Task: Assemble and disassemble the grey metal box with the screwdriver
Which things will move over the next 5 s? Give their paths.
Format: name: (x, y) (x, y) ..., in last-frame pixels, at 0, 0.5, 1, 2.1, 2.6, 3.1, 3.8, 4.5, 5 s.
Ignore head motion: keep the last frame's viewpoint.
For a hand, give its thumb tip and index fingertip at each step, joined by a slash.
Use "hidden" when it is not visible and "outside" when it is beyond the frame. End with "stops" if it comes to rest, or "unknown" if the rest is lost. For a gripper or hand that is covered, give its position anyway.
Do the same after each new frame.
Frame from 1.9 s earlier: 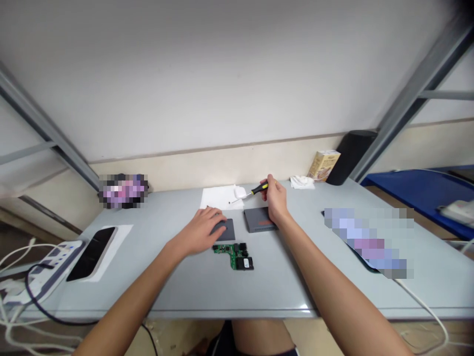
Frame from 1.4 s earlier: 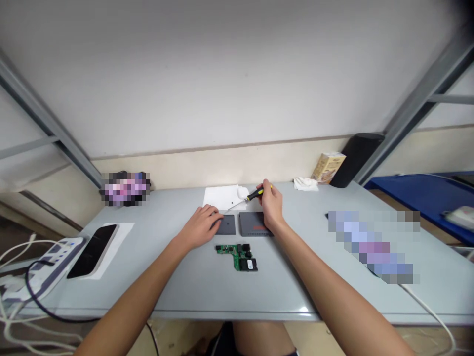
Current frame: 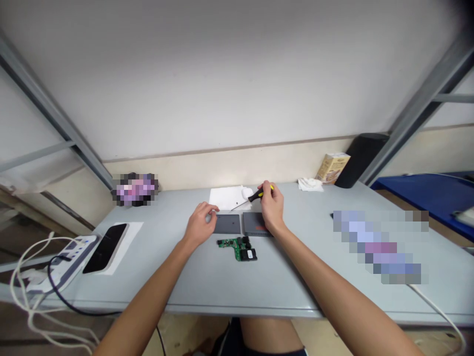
black and yellow screwdriver: (253, 198) (258, 195) (258, 196) (258, 197) (259, 194) (253, 196) (266, 191) (256, 202) (254, 207)
left hand: (213, 213)/(220, 213) (211, 215)/(218, 218) (210, 211)/(218, 213) (213, 214)/(220, 216) (212, 214)/(219, 215) (216, 218)/(221, 216) (202, 212)/(208, 213) (217, 219)/(221, 217) (204, 213)/(205, 222)
right hand: (266, 180)/(259, 190) (271, 177)/(263, 188) (271, 178)/(264, 189) (270, 179)/(264, 189) (273, 175)/(267, 187) (268, 177)/(259, 188) (269, 177)/(265, 182) (241, 202)/(242, 207) (239, 203)/(240, 210)

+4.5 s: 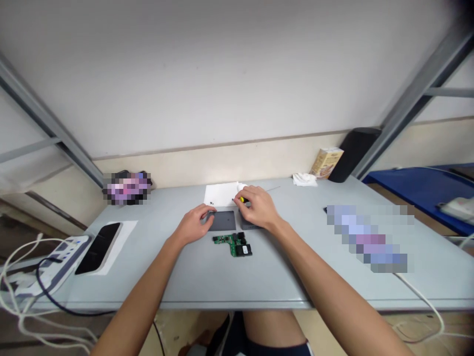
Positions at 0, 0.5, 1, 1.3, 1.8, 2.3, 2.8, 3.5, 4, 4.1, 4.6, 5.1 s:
black and yellow screwdriver: (250, 198) (249, 203) (250, 200) (255, 199) (261, 239) (245, 216) (245, 214) (244, 216) (246, 209) (256, 199) (249, 187) (249, 189)
green circuit board: (235, 243) (235, 243) (235, 243) (235, 243) (236, 244) (225, 219) stops
left hand: (212, 216)/(216, 213) (199, 210)/(200, 219) (196, 215)/(201, 221) (202, 212)/(204, 219) (202, 213)/(205, 215) (202, 216)/(208, 215) (208, 216)/(211, 217) (206, 215)/(209, 215) (207, 217)/(209, 216) (206, 217)/(209, 216) (204, 209)/(207, 211) (231, 198)/(233, 200)
right hand: (236, 199)/(236, 204) (234, 199)/(235, 206) (235, 198)/(238, 206) (240, 203)/(236, 199) (238, 258)/(235, 247) (229, 230)/(228, 222) (226, 225)/(226, 220) (227, 229)/(226, 221) (232, 215)/(225, 204) (243, 199)/(235, 190) (251, 178)/(249, 184) (253, 179)/(251, 186)

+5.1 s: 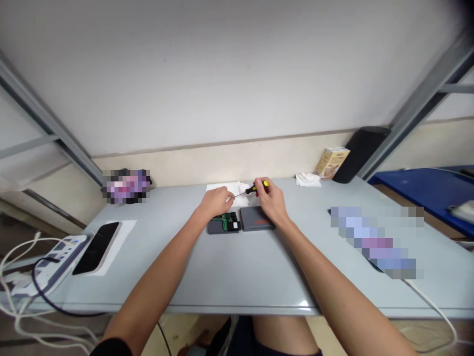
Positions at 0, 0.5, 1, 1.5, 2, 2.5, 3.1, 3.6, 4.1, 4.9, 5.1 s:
black and yellow screwdriver: (251, 190) (256, 188) (253, 188) (247, 190) (248, 196) (244, 200) (242, 201) (233, 201) (236, 199) stops
left hand: (232, 199)/(234, 200) (229, 200)/(231, 202) (230, 197)/(230, 199) (224, 201)/(227, 205) (235, 232)/(236, 212) (235, 232)/(236, 214) (235, 232)/(236, 215) (236, 232)/(236, 215) (235, 232)/(231, 222) stops
right hand: (256, 179)/(253, 186) (263, 175)/(258, 184) (263, 174)/(256, 184) (254, 177)/(251, 181) (249, 185)/(249, 190) (243, 190)/(244, 197) (240, 192)/(242, 199) (224, 196)/(231, 198) (234, 187)/(237, 192) (240, 181)/(237, 190) (241, 180)/(228, 188)

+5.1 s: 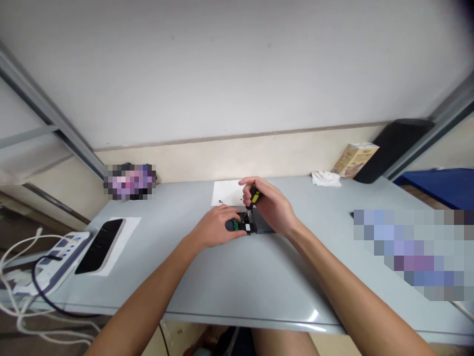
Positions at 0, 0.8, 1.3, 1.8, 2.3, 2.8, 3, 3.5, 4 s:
right hand: (258, 178)/(242, 187) (248, 187)/(256, 191) (256, 178)/(259, 187) (262, 176)/(264, 189) (263, 177)/(262, 189) (258, 183)/(261, 193) (261, 175)/(249, 183) (264, 174)/(251, 180) (265, 173)/(256, 183)

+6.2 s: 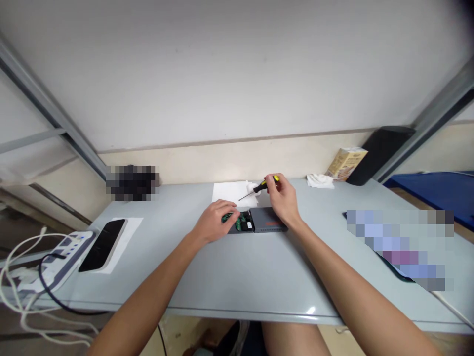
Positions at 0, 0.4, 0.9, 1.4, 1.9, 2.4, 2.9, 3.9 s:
black and yellow screwdriver: (259, 188) (255, 189) (251, 192) (247, 196) (246, 198) (234, 197) stops
left hand: (237, 213)/(239, 216) (230, 205)/(231, 208) (229, 207)/(231, 210) (223, 203)/(225, 213) (227, 205)/(225, 218) stops
right hand: (266, 176)/(264, 182) (266, 174)/(260, 181) (258, 180)/(255, 183) (251, 184)/(250, 189) (249, 186)/(249, 191) (235, 190)/(231, 193) (234, 181)/(239, 190) (234, 190)/(236, 195)

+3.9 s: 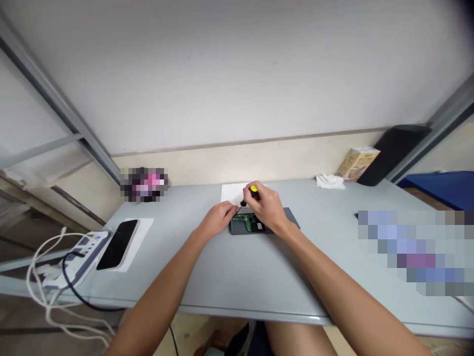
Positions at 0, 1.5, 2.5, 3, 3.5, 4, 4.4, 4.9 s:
black and yellow screwdriver: (247, 199) (255, 194) (256, 194) (251, 198) (247, 198) (248, 198) (245, 197) (251, 195)
right hand: (244, 190)/(247, 196) (258, 181)/(257, 187) (259, 180)/(258, 186) (251, 186)/(253, 191) (244, 189)/(246, 194) (242, 186)/(246, 192) (251, 177)/(240, 186) (261, 173)/(253, 180)

